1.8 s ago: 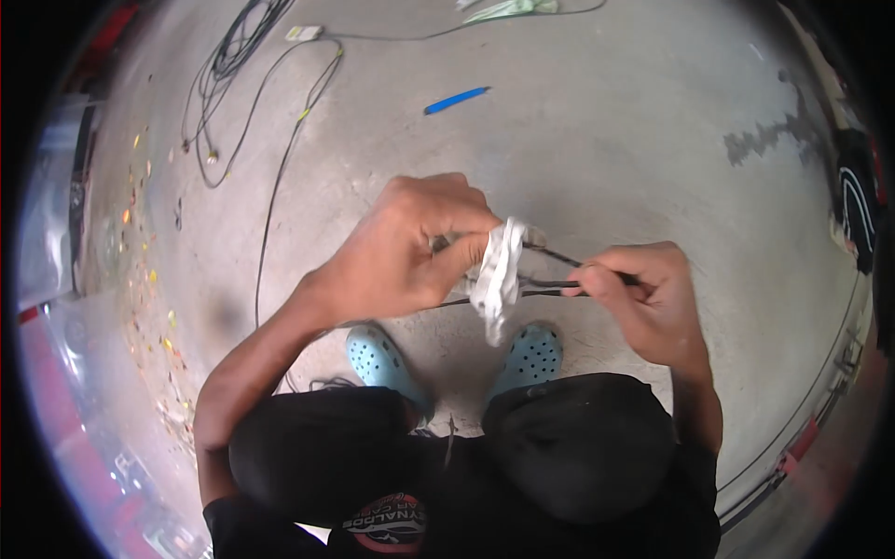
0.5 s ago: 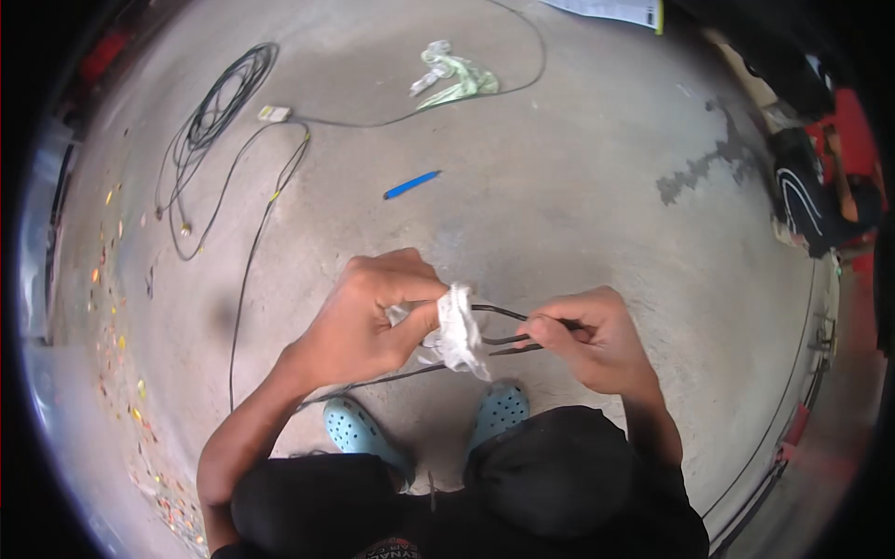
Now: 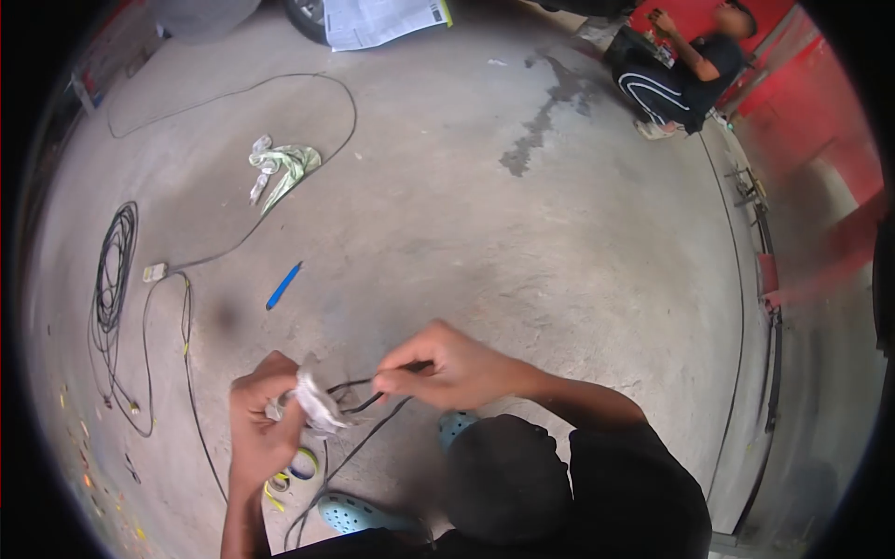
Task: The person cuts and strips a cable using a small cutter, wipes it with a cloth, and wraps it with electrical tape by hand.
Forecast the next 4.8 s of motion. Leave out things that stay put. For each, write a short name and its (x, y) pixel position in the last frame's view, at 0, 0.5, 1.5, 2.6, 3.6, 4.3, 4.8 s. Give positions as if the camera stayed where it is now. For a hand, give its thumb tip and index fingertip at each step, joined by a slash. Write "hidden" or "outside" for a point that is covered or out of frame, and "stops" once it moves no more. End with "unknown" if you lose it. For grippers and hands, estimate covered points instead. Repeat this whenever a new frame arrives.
white wiping cloth: (317, 402) (360, 418) (383, 418) (384, 428) (364, 423) (372, 408) (361, 412)
black electrical cable: (355, 391) (364, 390) (397, 383) (405, 398) (390, 384) (381, 377) (382, 371)
left hand: (305, 394)/(314, 390) (334, 401)/(341, 398) (363, 398)/(369, 396) (361, 407)/(366, 407) (344, 400)/(353, 395) (344, 384)/(354, 378) (339, 392)/(345, 391)
right hand: (383, 380)/(385, 390) (377, 380)/(378, 390) (429, 388)/(436, 395) (427, 404)/(435, 409) (402, 370)/(413, 384) (400, 375)/(404, 383) (413, 369)/(416, 380)

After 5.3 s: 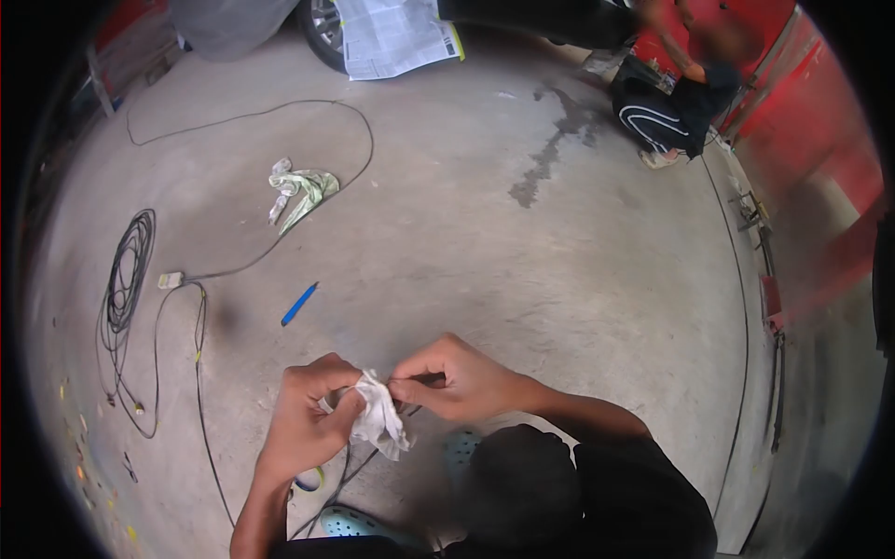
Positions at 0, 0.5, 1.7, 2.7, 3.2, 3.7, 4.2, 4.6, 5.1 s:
white wiping cloth: (378, 415) (355, 426) (366, 416) (229, 379) (251, 391) stops
black electrical cable: (390, 391) (378, 395) (386, 384) (398, 349) (363, 376) (369, 406) (387, 399) (389, 393) (378, 413)
left hand: (355, 396)/(365, 390) (334, 403)/(340, 402) (351, 395)/(361, 394) (193, 361)/(203, 351) (261, 371)/(265, 371) (362, 402)/(362, 406) (356, 391)/(354, 418) (350, 392)/(371, 400) (358, 391)/(364, 392)
right hand: (398, 388)/(398, 400) (407, 396)/(408, 408) (396, 370)/(418, 400) (438, 325)/(455, 362) (395, 358)/(414, 386) (366, 382)/(379, 402) (375, 341)/(366, 312) (359, 401)/(338, 348) (373, 411)/(362, 387)

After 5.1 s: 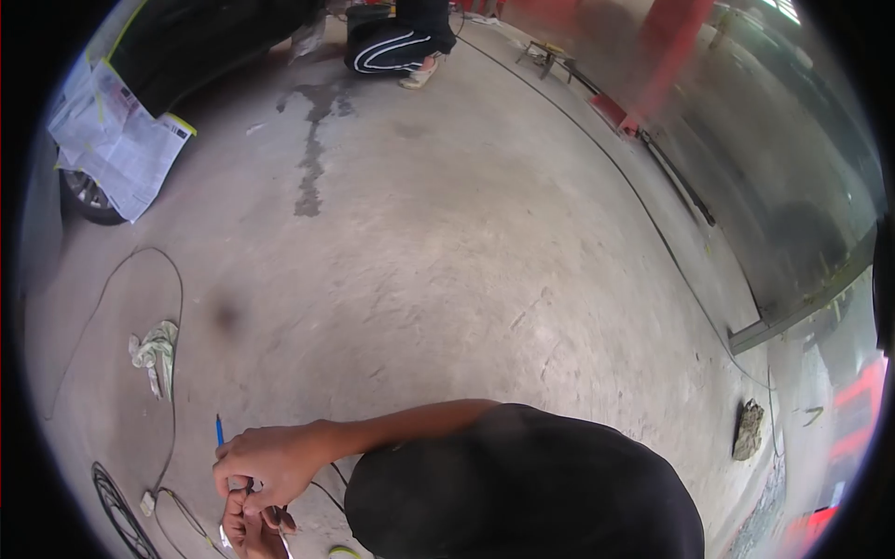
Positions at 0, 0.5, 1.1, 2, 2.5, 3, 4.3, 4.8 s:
black electrical cable: (266, 503) (270, 496) (265, 483) (304, 409) (293, 413) (279, 418) (254, 409) (331, 414)
black electrical tape roll: outside outside outside outside hidden hidden (252, 509) (276, 504)
yellow tape strip: outside outside outside outside hidden hidden (265, 496) (263, 473)
left hand: (241, 498)/(252, 492) (256, 493)/(269, 496) (244, 480)/(255, 473) outside unknown
right hand: (254, 507)/(239, 494) (247, 497)/(235, 486) (249, 471)/(243, 470) (328, 384)/(340, 389) unknown

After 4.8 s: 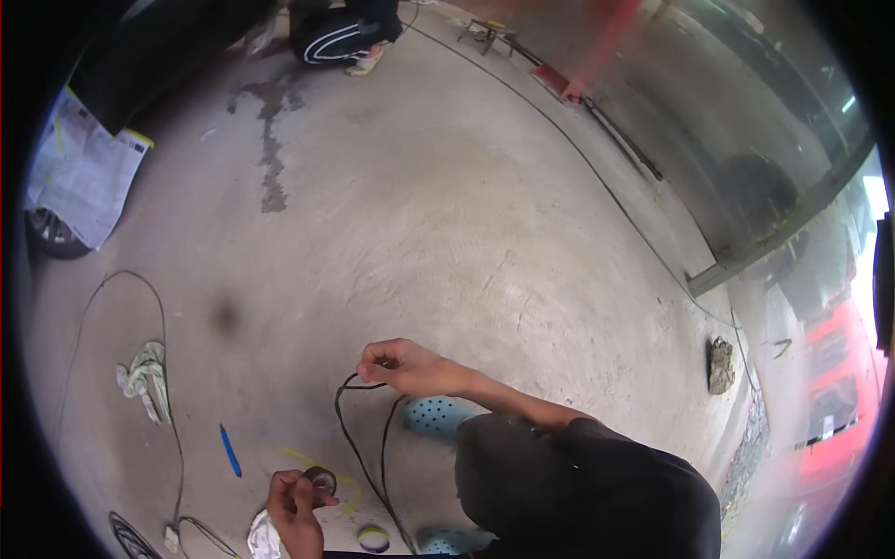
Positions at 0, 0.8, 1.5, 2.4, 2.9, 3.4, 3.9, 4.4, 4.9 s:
black electrical cable: (354, 382) (370, 432) (345, 468) (339, 487) (318, 470) (308, 467) (307, 440) (311, 474) (304, 499)
black electrical tape roll: (319, 482) (282, 464) (349, 492) (297, 480) (285, 472) (269, 487) (283, 461) (284, 489) (291, 509)
yellow tape strip: (298, 457) (289, 454) (314, 428) (290, 428) (269, 426) (282, 342) (282, 388) (299, 421) (318, 451)
left hand: (303, 477)/(303, 477) (273, 444)/(276, 438) (326, 470)/(338, 472) (320, 491)/(325, 486) (291, 487)/(296, 479) (285, 495)/(289, 489) (290, 469)/(296, 465) (297, 494)/(301, 490) (277, 516)/(282, 510)
right hand: (358, 370)/(366, 381) (379, 420)/(385, 416) (348, 475)/(358, 464) (311, 454)/(275, 448) (273, 443)/(271, 441) (266, 390)/(260, 389) (272, 389)/(262, 385) (259, 433)/(266, 430) (263, 492)/(275, 484)

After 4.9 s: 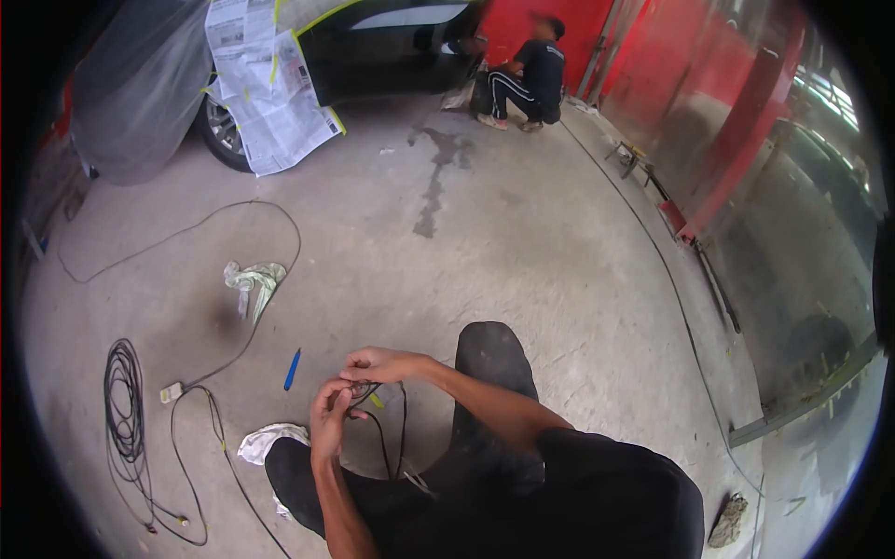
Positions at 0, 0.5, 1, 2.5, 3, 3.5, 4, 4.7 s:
black electrical cable: (368, 391) (353, 378) (334, 377) (325, 370) (336, 365) (334, 367) (339, 366) (349, 367)
black electrical tape roll: (358, 387) (358, 361) (365, 371) (346, 371) (357, 378) (353, 378) (357, 378) (362, 372)
left hand: (343, 386)/(349, 386) (339, 382)/(343, 375) (323, 385)/(328, 375) (349, 379)/(328, 376) (357, 386)/(336, 378) (356, 383)/(336, 379) (357, 384)/(339, 378) (364, 379)/(351, 381)
right hand: (343, 370)/(350, 376) (350, 358)/(356, 368) (351, 372)/(350, 375) (356, 367)/(348, 359) (367, 373)/(363, 367) (361, 372)/(363, 367) (364, 370)/(367, 365) (363, 363)/(363, 357)

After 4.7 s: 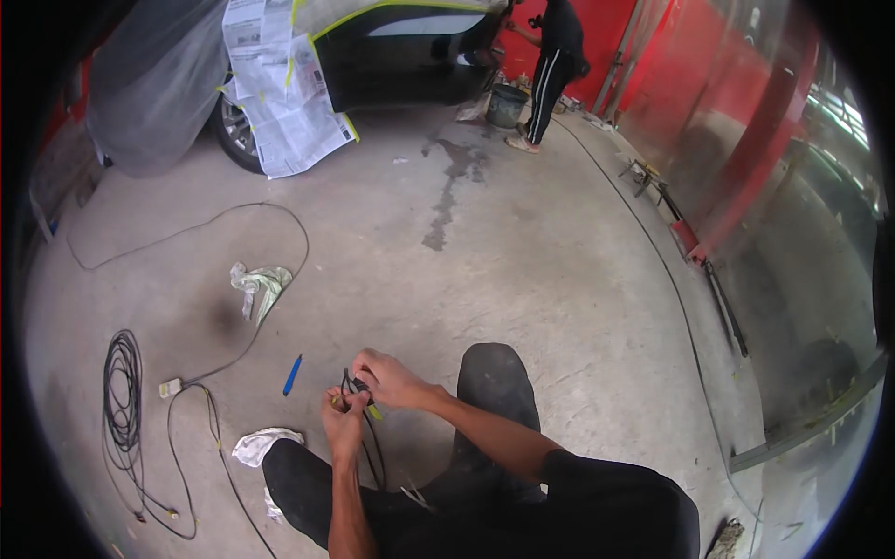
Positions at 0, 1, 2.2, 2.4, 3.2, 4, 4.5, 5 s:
black electrical cable: (347, 379) (345, 373) (330, 374) (328, 374) (329, 385) (338, 388) (325, 384) (338, 380)
black electrical tape roll: (359, 386) (352, 372) (374, 363) (362, 380) (371, 389) (367, 394) (374, 369) (351, 368)
left hand: (362, 392)/(348, 393) (341, 385)/(343, 378) (324, 395)/(326, 379) (320, 394)/(324, 380) (303, 393)/(313, 395) (313, 395)/(335, 383) (319, 398)/(323, 372) (335, 402)/(335, 375)
right hand: (361, 376)/(361, 370) (362, 377)/(354, 358) (381, 358)/(369, 363) (370, 372)/(358, 380) (351, 392)/(358, 398) (355, 390)/(357, 398) (371, 368)/(363, 360) (363, 372)/(347, 348)

